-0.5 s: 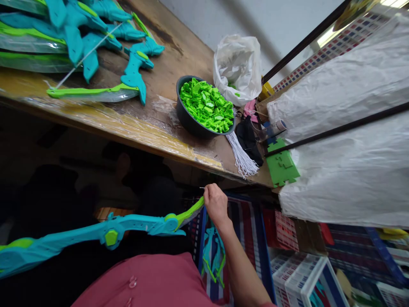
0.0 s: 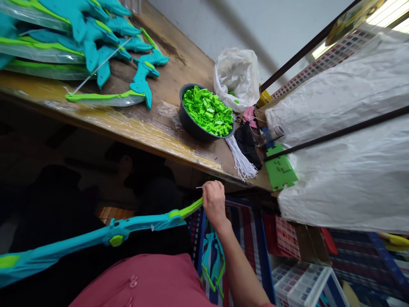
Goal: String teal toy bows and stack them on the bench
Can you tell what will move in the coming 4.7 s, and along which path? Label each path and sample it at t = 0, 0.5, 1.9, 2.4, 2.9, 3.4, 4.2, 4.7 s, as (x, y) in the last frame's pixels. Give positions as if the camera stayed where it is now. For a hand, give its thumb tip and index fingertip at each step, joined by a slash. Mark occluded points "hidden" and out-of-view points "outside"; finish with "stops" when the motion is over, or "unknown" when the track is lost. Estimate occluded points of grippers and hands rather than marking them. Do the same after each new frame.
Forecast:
teal toy bow: (116, 233) (99, 269) (117, 289) (119, 282) (123, 258) (138, 234) (115, 260) (143, 243)
white bow string: (199, 188) (167, 239) (114, 291) (114, 287) (123, 254) (145, 218) (150, 220) (143, 223)
right hand: (205, 186)/(200, 191) (83, 212)/(71, 226) outside outside (11, 266)/outside (28, 257)/(0, 255) (76, 199)/(70, 212) (19, 261)/outside

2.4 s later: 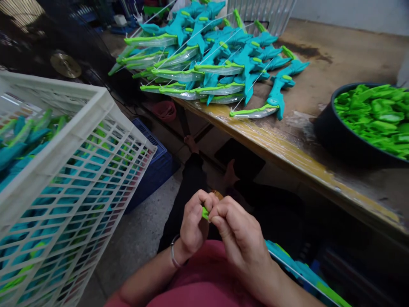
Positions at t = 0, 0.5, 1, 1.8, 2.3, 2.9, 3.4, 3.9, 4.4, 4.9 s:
teal toy bow: (291, 266) (289, 247) (287, 234) (259, 240) (283, 245) (286, 244) (280, 241) (284, 239) (279, 240) (280, 243)
white bow string: (291, 267) (289, 244) (296, 224) (311, 230) (298, 228) (297, 227) (290, 223) (294, 222) (292, 224) (291, 229)
left hand: (202, 203)/(207, 217) (204, 195)/(215, 208) (211, 184)/(223, 193) (220, 202)/(224, 204) (217, 202)/(218, 206) (216, 201)/(218, 206) (214, 199)/(216, 206) (217, 198)/(221, 204) (217, 197)/(219, 204) (216, 201)/(216, 209)
right hand: (217, 216)/(214, 228) (219, 202)/(214, 211) (218, 201)/(212, 194) (253, 180)/(251, 188) (225, 202)/(222, 199) (221, 204)/(214, 204) (217, 212)/(216, 217) (228, 201)/(231, 210) (225, 206)/(223, 213) (224, 203)/(221, 207)

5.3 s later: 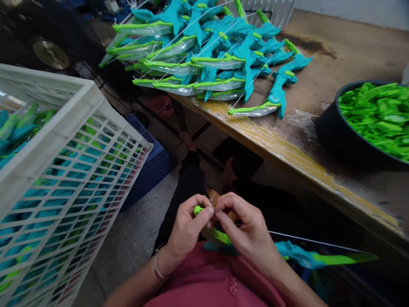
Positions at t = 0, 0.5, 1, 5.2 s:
teal toy bow: (280, 250) (273, 245) (272, 239) hidden
white bow string: (288, 235) (288, 232) (284, 223) hidden
left hand: (213, 207)/(211, 214) (213, 204)/(214, 212) (212, 198)/(212, 209) outside
right hand: (218, 210)/(219, 218) (222, 207)/(216, 210) (227, 201)/(225, 211) (225, 207)/(221, 206)

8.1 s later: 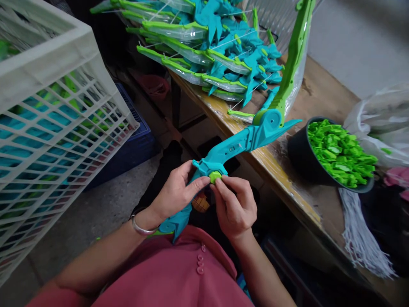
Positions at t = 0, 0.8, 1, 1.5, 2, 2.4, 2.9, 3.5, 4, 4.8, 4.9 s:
teal toy bow: (208, 171) (206, 173) (207, 175) (185, 167) (181, 181) (178, 177) (194, 180) (198, 181) (199, 183) stops
green plastic cap: (215, 177) (213, 180) (212, 182) (179, 169) (175, 175) (174, 167) (187, 172) (191, 175) stops
green plastic cap: hidden hidden hidden hidden hidden hidden (315, 154) (206, 190) stops
left hand: (211, 177)/(207, 176) (210, 179)/(204, 174) (209, 181)/(202, 175) (184, 161)/(183, 160) (183, 168)/(186, 180) (181, 173)/(194, 175) (193, 173)/(206, 181) (197, 174)/(199, 192) (198, 176)/(202, 189) stops
right hand: (216, 186)/(213, 180) (212, 184)/(218, 176) (208, 187)/(216, 180) (332, 142)/(327, 142) (321, 153)/(326, 155) (323, 148)/(332, 154) (307, 149)/(315, 150) (202, 194)/(207, 186) (209, 195)/(211, 187) (209, 193)/(210, 190) (208, 194)/(209, 192)

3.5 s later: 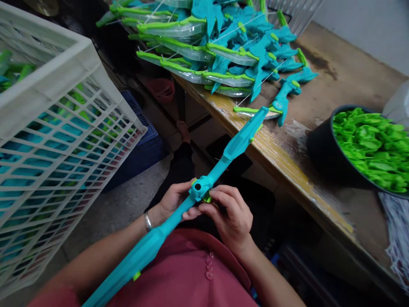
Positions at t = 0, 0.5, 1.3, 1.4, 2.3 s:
teal toy bow: (201, 188) (202, 189) (204, 190) (205, 191) (211, 232)
green plastic cap: (208, 199) (210, 199) (211, 199) (211, 200) (206, 240)
left hand: (200, 179)/(203, 199) (201, 182)/(206, 196) (202, 183)/(206, 196) (202, 183)/(205, 196) (211, 243)/(214, 224)
right hand: (204, 202)/(209, 195) (212, 204)/(212, 197) (211, 202)/(211, 200) (211, 203)/(210, 202) (211, 273)/(204, 254)

